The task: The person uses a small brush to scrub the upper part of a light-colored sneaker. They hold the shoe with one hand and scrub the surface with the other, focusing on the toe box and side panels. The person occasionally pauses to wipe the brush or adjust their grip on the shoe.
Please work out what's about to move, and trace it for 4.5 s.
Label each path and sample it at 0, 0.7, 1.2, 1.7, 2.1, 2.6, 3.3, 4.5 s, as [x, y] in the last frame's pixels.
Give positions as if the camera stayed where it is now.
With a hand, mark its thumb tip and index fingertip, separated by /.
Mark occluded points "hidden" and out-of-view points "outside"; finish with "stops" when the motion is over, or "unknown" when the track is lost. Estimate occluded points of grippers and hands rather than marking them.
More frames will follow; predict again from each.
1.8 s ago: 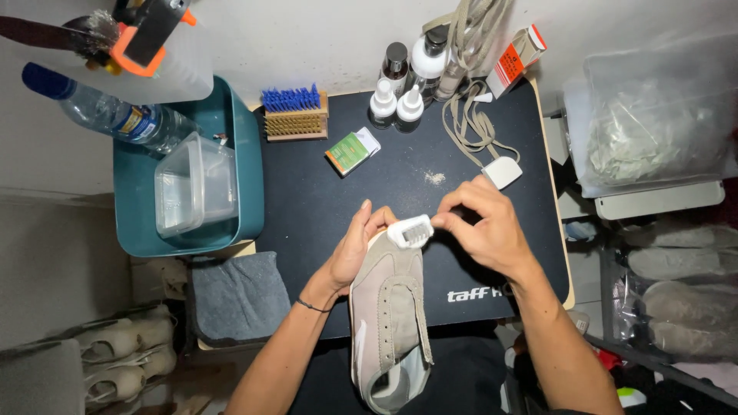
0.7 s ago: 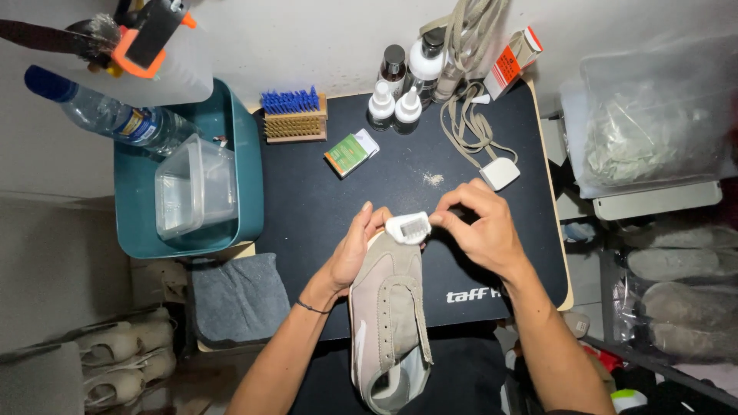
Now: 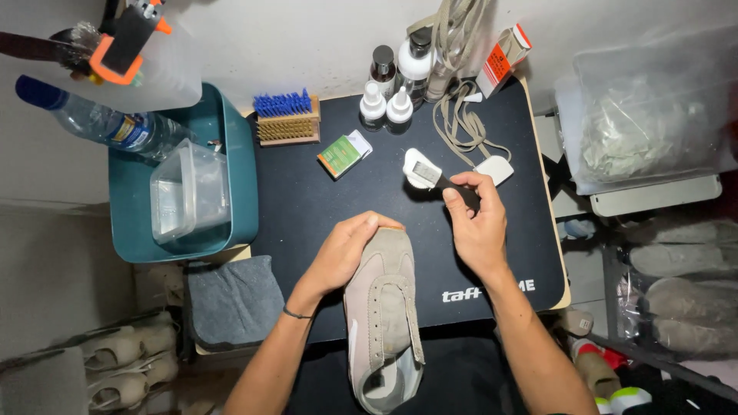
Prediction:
small white brush with black handle: [439, 181] [437, 185] [433, 218] [409, 233] [414, 234] [404, 238] [404, 239] [407, 252]
left hand: [376, 214]/[400, 226] [385, 207]/[396, 219] [372, 204]/[397, 221] [365, 202]/[403, 225] [369, 205]/[404, 227] [360, 205]/[400, 232] [337, 211]/[407, 231] [329, 219]/[404, 233]
right hand: [449, 190]/[455, 184] [448, 195]/[452, 189] [438, 207]/[440, 209] [405, 219]/[418, 222] [408, 221]/[421, 222] [396, 227]/[413, 227] [397, 227]/[416, 227] [398, 239]/[415, 241]

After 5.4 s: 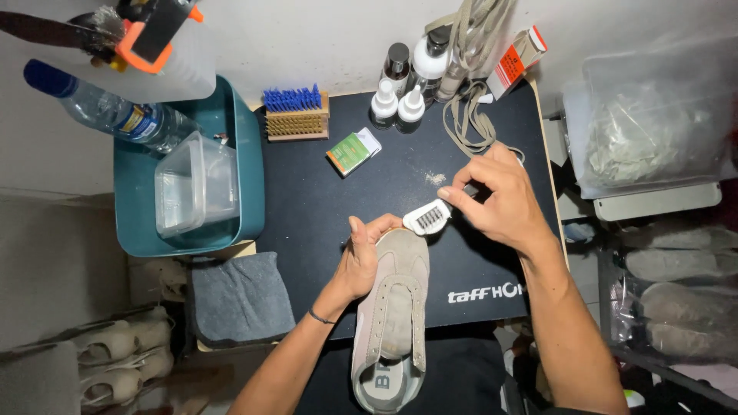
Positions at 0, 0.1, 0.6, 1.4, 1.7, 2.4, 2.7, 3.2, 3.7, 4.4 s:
small white brush with black handle: [445, 206] [436, 224] [412, 255] [401, 232] [406, 251] [433, 228] [444, 203] [408, 242] [411, 230] [418, 255]
right hand: [442, 192]/[458, 194] [430, 208]/[448, 211] [396, 250]/[416, 240] [386, 225]/[406, 218] [391, 245]/[410, 236] [424, 215]/[439, 214] [441, 189]/[454, 190] [393, 233]/[409, 225] [401, 220]/[413, 215] [407, 244]/[422, 240]

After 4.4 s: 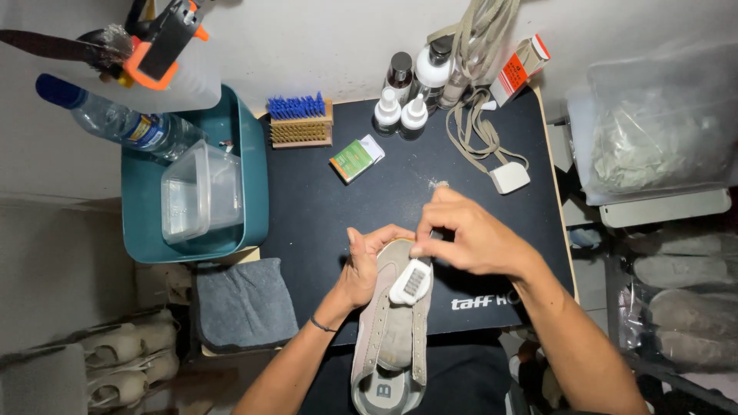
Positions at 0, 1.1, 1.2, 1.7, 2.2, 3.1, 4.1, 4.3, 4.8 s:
beige and pink sneaker: [392, 327] [392, 329] [393, 328] [393, 327] [393, 327] [386, 325] [384, 318] [384, 318] [378, 317]
small white brush with black handle: [421, 263] [409, 262] [412, 243] [439, 211] [451, 196] [413, 193] [327, 192] [343, 196] [328, 204]
left hand: [348, 227]/[420, 242] [348, 233]/[411, 256] [349, 229]/[417, 243] [352, 226]/[423, 243] [353, 222]/[419, 239] [402, 210]/[411, 220] [333, 198]/[349, 197] [340, 199]/[358, 203] [328, 212]/[346, 217]
right hand: [409, 252]/[425, 248] [392, 250]/[414, 244] [400, 234]/[420, 229] [435, 195]/[450, 198] [458, 179]/[468, 184] [426, 214]/[433, 198] [413, 235]/[388, 209] [431, 212]/[403, 185] [423, 177]/[387, 162]

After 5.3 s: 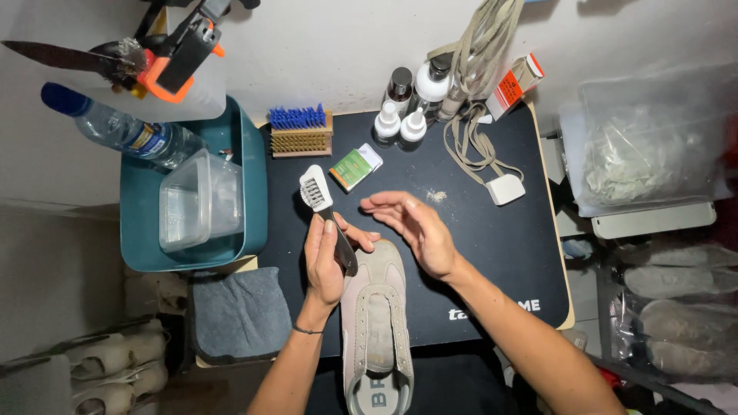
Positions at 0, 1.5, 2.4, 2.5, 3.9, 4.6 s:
right hand: [410, 199]/[373, 197] [409, 243]/[387, 210] [396, 225]/[384, 191] [412, 218]/[401, 184] [436, 235]/[418, 205] [411, 226]/[399, 193]

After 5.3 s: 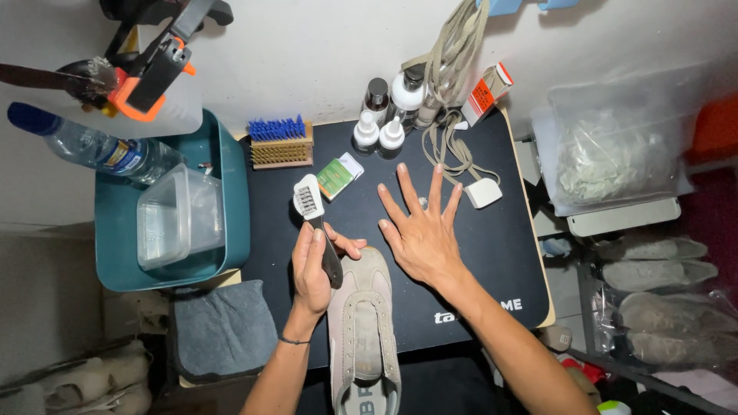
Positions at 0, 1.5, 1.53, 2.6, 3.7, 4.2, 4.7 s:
right hand: [382, 223]/[381, 188] [419, 225]/[412, 193] [416, 228]/[407, 196] [418, 223]/[418, 188] [428, 234]/[419, 203] [422, 239]/[433, 205] [419, 235]/[427, 203]

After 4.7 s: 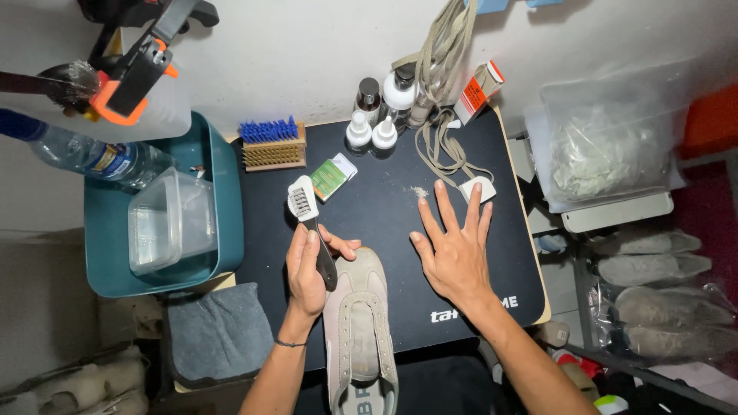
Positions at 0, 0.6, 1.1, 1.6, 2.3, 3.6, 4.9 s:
beige and pink sneaker: [360, 333] [361, 334] [360, 333] [361, 332] [358, 338] [362, 350] [346, 345]
small white brush with black handle: [310, 227] [312, 228] [312, 228] [313, 227] [313, 225] [404, 205] [413, 238]
left hand: [308, 231]/[331, 239] [312, 232]/[332, 240] [312, 232]/[332, 239] [312, 232]/[332, 239] [316, 230]/[333, 237] [410, 196]/[427, 211] [331, 246]/[354, 245]
right hand: [412, 234]/[420, 202] [415, 234]/[419, 209] [391, 249]/[389, 210] [389, 238]/[392, 197] [408, 210]/[403, 204] [462, 224]/[405, 182] [415, 238]/[406, 238]

